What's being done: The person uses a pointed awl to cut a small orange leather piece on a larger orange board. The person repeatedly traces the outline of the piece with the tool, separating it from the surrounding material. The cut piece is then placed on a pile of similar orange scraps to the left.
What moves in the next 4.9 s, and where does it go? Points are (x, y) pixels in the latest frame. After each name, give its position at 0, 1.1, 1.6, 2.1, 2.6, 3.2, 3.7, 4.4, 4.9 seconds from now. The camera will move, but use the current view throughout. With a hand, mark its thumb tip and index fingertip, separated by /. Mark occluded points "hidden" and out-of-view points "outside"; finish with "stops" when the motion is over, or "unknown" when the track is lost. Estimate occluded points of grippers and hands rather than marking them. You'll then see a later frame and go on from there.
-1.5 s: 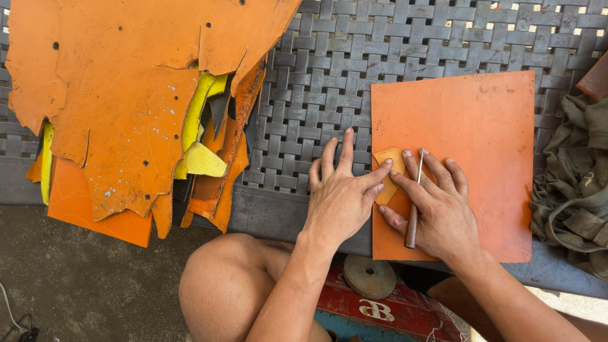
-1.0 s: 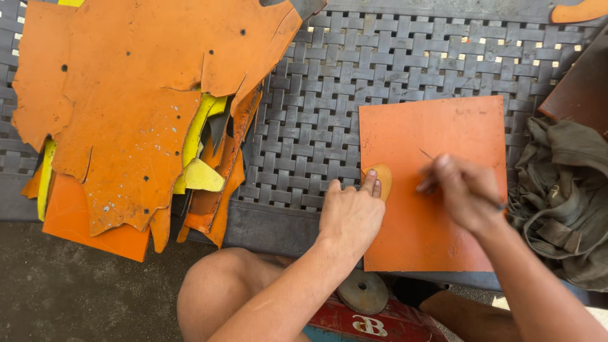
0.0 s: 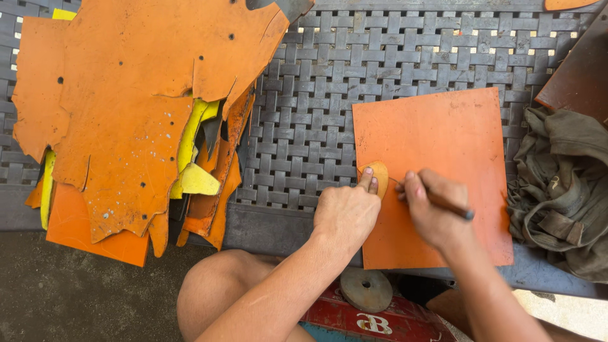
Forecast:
wooden-handled awl: (431, 198) (363, 268) (377, 272) (368, 271) (502, 191) (368, 158) (351, 163) (380, 120) (379, 120)
small curved orange template piece: (375, 181) hidden hidden hidden (367, 177) (369, 196) (370, 187) (374, 182) (370, 182)
left hand: (356, 205)/(368, 179) (380, 190)/(381, 191) (384, 188)/(382, 191) (379, 193)/(380, 192) (385, 193)/(380, 190) (376, 192)/(380, 200) (377, 193)/(373, 198) (377, 189)/(378, 169) (374, 188)/(371, 178)
right hand: (409, 176)/(403, 187) (351, 250)/(359, 231) (365, 253)/(370, 244) (357, 251)/(361, 228) (516, 187)/(487, 172) (343, 169)/(362, 184) (335, 158)/(343, 158) (356, 125)/(366, 141) (353, 125)/(365, 142)

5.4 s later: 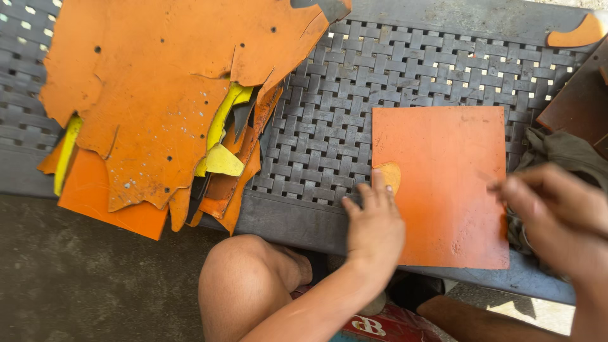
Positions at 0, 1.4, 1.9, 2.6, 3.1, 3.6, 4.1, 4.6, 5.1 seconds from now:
wooden-handled awl: (532, 198) (433, 217) (429, 216) stops
small curved orange template piece: (389, 181) (417, 194) (417, 190) stops
left hand: (376, 221)/(386, 188) (410, 209)/(414, 190) (406, 203)/(411, 188) (405, 203)/(411, 188) (404, 203)/(411, 188) (404, 203)/(411, 189) (392, 197)/(409, 189) stops
right hand: (501, 183)/(501, 186) (410, 221)/(427, 193) (407, 216)/(421, 194) stops

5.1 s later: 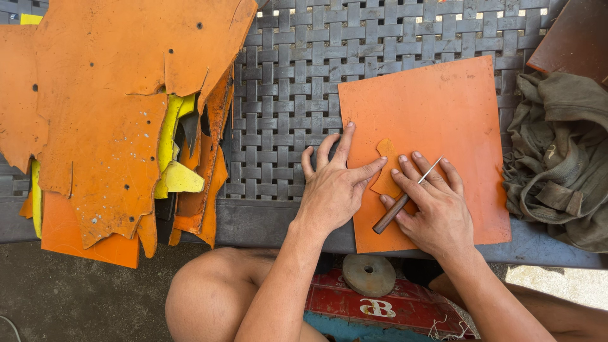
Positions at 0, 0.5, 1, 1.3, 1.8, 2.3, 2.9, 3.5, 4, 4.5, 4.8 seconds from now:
wooden-handled awl: (408, 195) (408, 194) (449, 145) (445, 145) (432, 205) (428, 239) (412, 233) (449, 122) (371, 141) (355, 146) (376, 100)
small curved orange template piece: (389, 168) (391, 169) (394, 166) (395, 166) (394, 169) (396, 183) (387, 175) (378, 166) (375, 179) (378, 177) (379, 172)
left hand: (368, 181)/(385, 168) (381, 185)/(384, 162) (372, 185)/(377, 159) (371, 183)/(379, 156) (382, 175)/(371, 181) (383, 166)/(380, 172) (388, 170)/(385, 173) (401, 180)/(401, 181) (405, 191)/(403, 193) (395, 186)/(395, 191) (393, 186)/(384, 173)
right hand: (383, 199)/(395, 173) (397, 203)/(400, 174) (429, 126)/(413, 138) (424, 127)/(411, 140) (417, 181)/(420, 195) (411, 213)/(399, 213) (390, 208)/(390, 211) (402, 112)/(401, 131) (345, 153)/(366, 173) (339, 146)/(359, 145) (347, 110)/(364, 129)

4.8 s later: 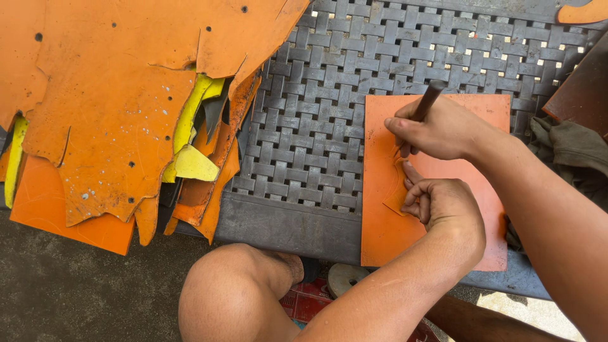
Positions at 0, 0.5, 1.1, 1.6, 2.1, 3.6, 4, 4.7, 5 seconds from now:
wooden-handled awl: (417, 118) (412, 115) (506, 143) (538, 256) (461, 221) stops
small curved orange template piece: (400, 188) (400, 187) (401, 176) (409, 213) (435, 190) (433, 183) (432, 183) (433, 183) (437, 179)
left hand: (412, 203)/(405, 189) (413, 205)/(405, 190) (421, 217)/(407, 197) (387, 210)/(408, 196) (425, 210)/(428, 180) (418, 202)/(426, 175) (408, 197)/(426, 176) (413, 197)/(429, 175) (421, 207)/(428, 178)
right hand: (388, 123)/(398, 143) (388, 123)/(402, 141) (482, 119)/(467, 137) (517, 226)/(499, 229) (429, 229)/(442, 196) (423, 220)/(438, 198) (427, 218)/(440, 200) stops

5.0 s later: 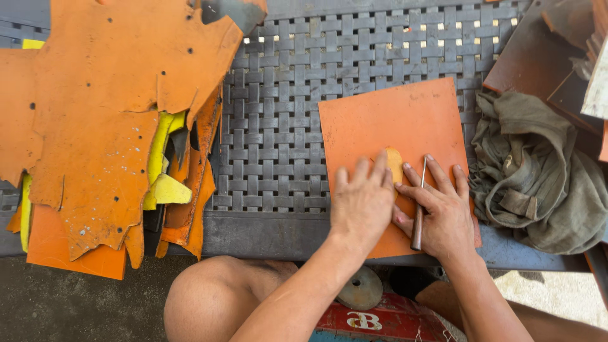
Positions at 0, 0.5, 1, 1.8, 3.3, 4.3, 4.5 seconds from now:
wooden-handled awl: (420, 204) (454, 119) (442, 117) (415, 252) (384, 148) (359, 152) (359, 167)
small curved orange template piece: (391, 169) (393, 170) (392, 168) (388, 160) (384, 189) stops
left hand: (381, 198)/(384, 169) (375, 194)/(384, 169) (375, 192)/(383, 168) (386, 175)/(384, 184) (427, 215)/(403, 193) (411, 201)/(406, 195) (411, 203)/(403, 195)
right hand: (392, 211)/(398, 187) (433, 107)/(419, 126) (418, 111)/(412, 130) (402, 225)/(398, 219) (360, 160)/(377, 179) (350, 168)/(372, 171) (339, 172)/(355, 165)

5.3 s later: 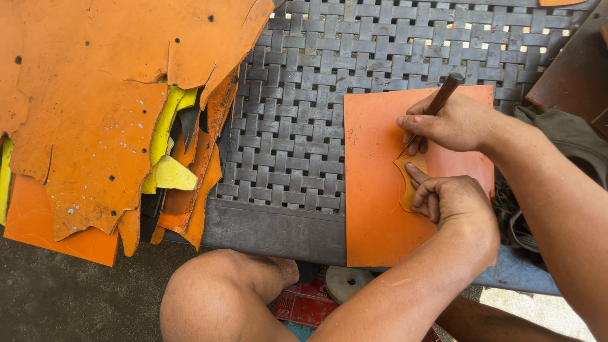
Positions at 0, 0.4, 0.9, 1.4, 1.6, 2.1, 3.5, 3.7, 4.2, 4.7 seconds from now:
wooden-handled awl: (429, 114) (551, 160) (449, 206) (447, 247) (433, 247) (441, 238) stops
small curved orange template piece: (410, 181) (409, 175) (358, 215) (358, 224) (399, 216) (409, 201) stops
square orange board: (420, 177) (420, 177) (420, 177) (387, 194) stops
left hand: (426, 204)/(415, 192) (423, 225)/(408, 212) (331, 230)/(339, 199) (348, 242)/(352, 213) (394, 240)/(397, 206) (399, 219)/(398, 197) (398, 218)/(402, 200) (399, 219)/(402, 201) (396, 214)/(402, 199) (385, 213)/(400, 200)
right hand: (402, 118)/(409, 138) (511, 147)/(517, 149) (431, 199)/(445, 189) (414, 244)/(423, 216) (397, 256)/(404, 223) (404, 235)/(419, 216) (401, 233)/(415, 222) stops

